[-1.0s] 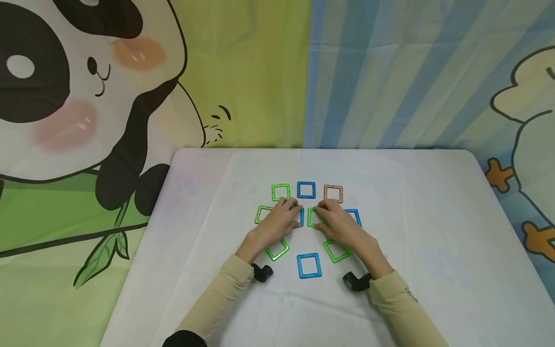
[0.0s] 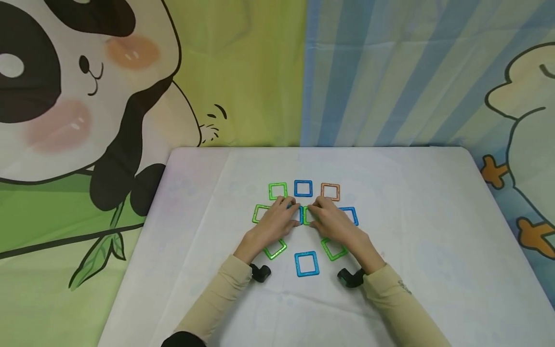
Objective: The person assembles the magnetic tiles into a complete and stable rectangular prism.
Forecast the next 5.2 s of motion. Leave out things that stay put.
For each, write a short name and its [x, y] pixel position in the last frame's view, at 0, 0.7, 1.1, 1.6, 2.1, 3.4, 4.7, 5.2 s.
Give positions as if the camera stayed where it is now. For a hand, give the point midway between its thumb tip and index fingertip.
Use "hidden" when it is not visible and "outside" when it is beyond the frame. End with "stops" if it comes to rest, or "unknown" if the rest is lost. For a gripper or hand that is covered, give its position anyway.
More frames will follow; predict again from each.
green tile with dark red back: [262, 214] hidden hidden [274, 210] [277, 207] [283, 211] stops
blue square magnetic tile: [307, 263] [307, 263] [307, 263] [307, 263] [307, 263] [307, 263] [307, 264] [306, 250]
left hand: [298, 214] [268, 214] [267, 212] [274, 210] [279, 208] [281, 201] stops
right hand: [307, 216] [306, 215] [306, 215] [306, 215] [306, 215] [305, 216] [301, 255] [299, 241]

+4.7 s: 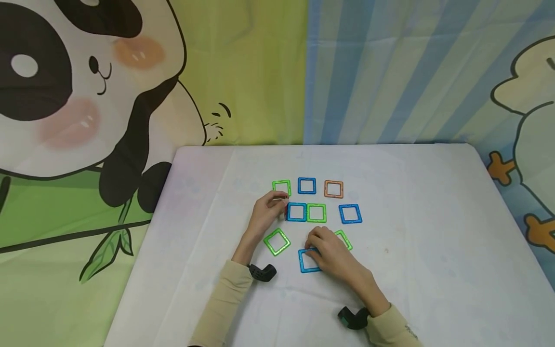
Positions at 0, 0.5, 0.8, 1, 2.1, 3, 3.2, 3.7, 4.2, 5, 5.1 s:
blue square magnetic tile: [310, 260] [309, 246] [306, 235] [304, 231] [297, 217] stops
green square magnetic tile: [339, 243] [339, 243] [339, 243] [339, 243] [339, 243] [339, 243] [339, 243] [337, 243] [333, 238] [325, 224] [323, 222]
right hand: [304, 252] [302, 238] [300, 231] [299, 228] [291, 218] [313, 219] [324, 225] [328, 236] [326, 229] [319, 219] [317, 218]

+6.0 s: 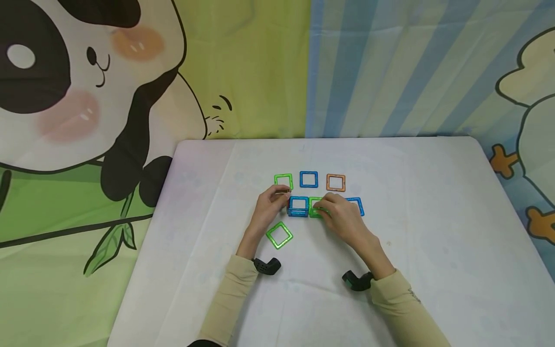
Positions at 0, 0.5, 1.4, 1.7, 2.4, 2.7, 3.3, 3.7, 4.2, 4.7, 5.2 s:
blue square magnetic tile: [353, 206] [353, 206] [352, 207] [350, 206] [341, 205] [337, 203] [333, 202] stops
right hand: [313, 211] [316, 210] [342, 209] [343, 206] [337, 204] [335, 203] [330, 203] [329, 203] [332, 200] [335, 193] [329, 197]

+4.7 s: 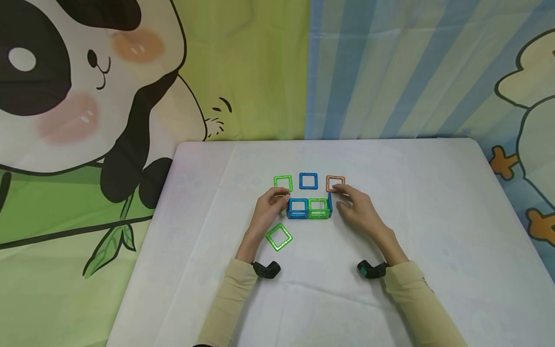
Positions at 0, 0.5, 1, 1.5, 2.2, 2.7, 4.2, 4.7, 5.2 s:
green square magnetic tile: [318, 207] [319, 207] [320, 208] [318, 214] [313, 225] [306, 228] stops
green tile with dark red back: [288, 204] [289, 204] [289, 203] [290, 200] [298, 196] stops
green square magnetic tile: [319, 215] [320, 215] [319, 217] [315, 223] [304, 229] [296, 229] stops
blue square magnetic tile: [330, 204] [330, 204] [331, 207] [330, 217] [320, 234] [308, 238] stops
right hand: [335, 194] [328, 198] [330, 201] [332, 211] [327, 233] [318, 239] [330, 185] stops

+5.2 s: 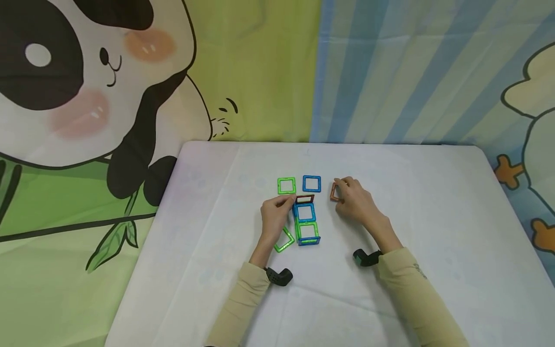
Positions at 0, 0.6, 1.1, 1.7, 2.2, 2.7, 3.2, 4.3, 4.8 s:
orange square magnetic tile: [338, 192] [330, 200] [323, 205] [317, 207] stops
blue square magnetic tile: [311, 183] [311, 183] [311, 183] [311, 183] [311, 183] [311, 183] [311, 183] [324, 190] [332, 197]
right hand: [337, 191] [327, 201] [322, 206] [317, 209] [315, 208] [318, 191] [308, 185] [322, 192] [328, 197]

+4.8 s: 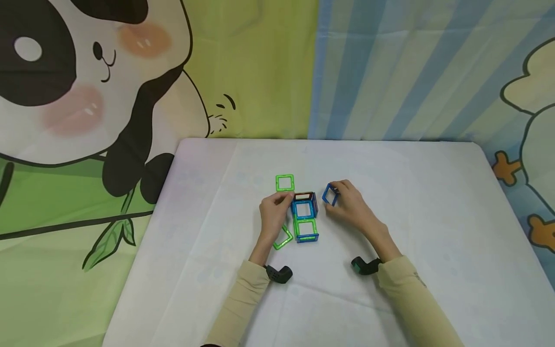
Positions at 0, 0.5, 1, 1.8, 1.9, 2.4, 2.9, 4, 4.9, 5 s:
green square magnetic tile: [305, 228] [305, 228] [305, 228] [305, 228] [305, 228] [305, 228] [306, 228] [324, 208] stops
blue square magnetic tile: [292, 209] [292, 209] [292, 209] [292, 209] [292, 209] [292, 209] [293, 209] [302, 214] stops
green square magnetic tile: [295, 227] [295, 227] [295, 227] [295, 227] [295, 227] [295, 227] [295, 228] [323, 217] stops
blue square magnetic tile: [307, 238] [307, 238] [307, 238] [307, 238] [307, 238] [307, 238] [307, 238] [336, 207] stops
orange square magnetic tile: [315, 204] [315, 204] [315, 204] [315, 204] [315, 204] [315, 204] [315, 204] [305, 192] stops
blue square magnetic tile: [330, 195] [329, 206] [326, 219] [319, 225] [319, 225] [318, 225] [317, 225] [326, 196] stops
left hand: [292, 193] [292, 193] [292, 193] [292, 193] [292, 193] [292, 193] [292, 192] [294, 205] [276, 237] [275, 237]
right hand: [327, 194] [328, 207] [325, 221] [319, 226] [319, 227] [319, 227] [317, 229] [334, 198] [331, 206] [332, 205]

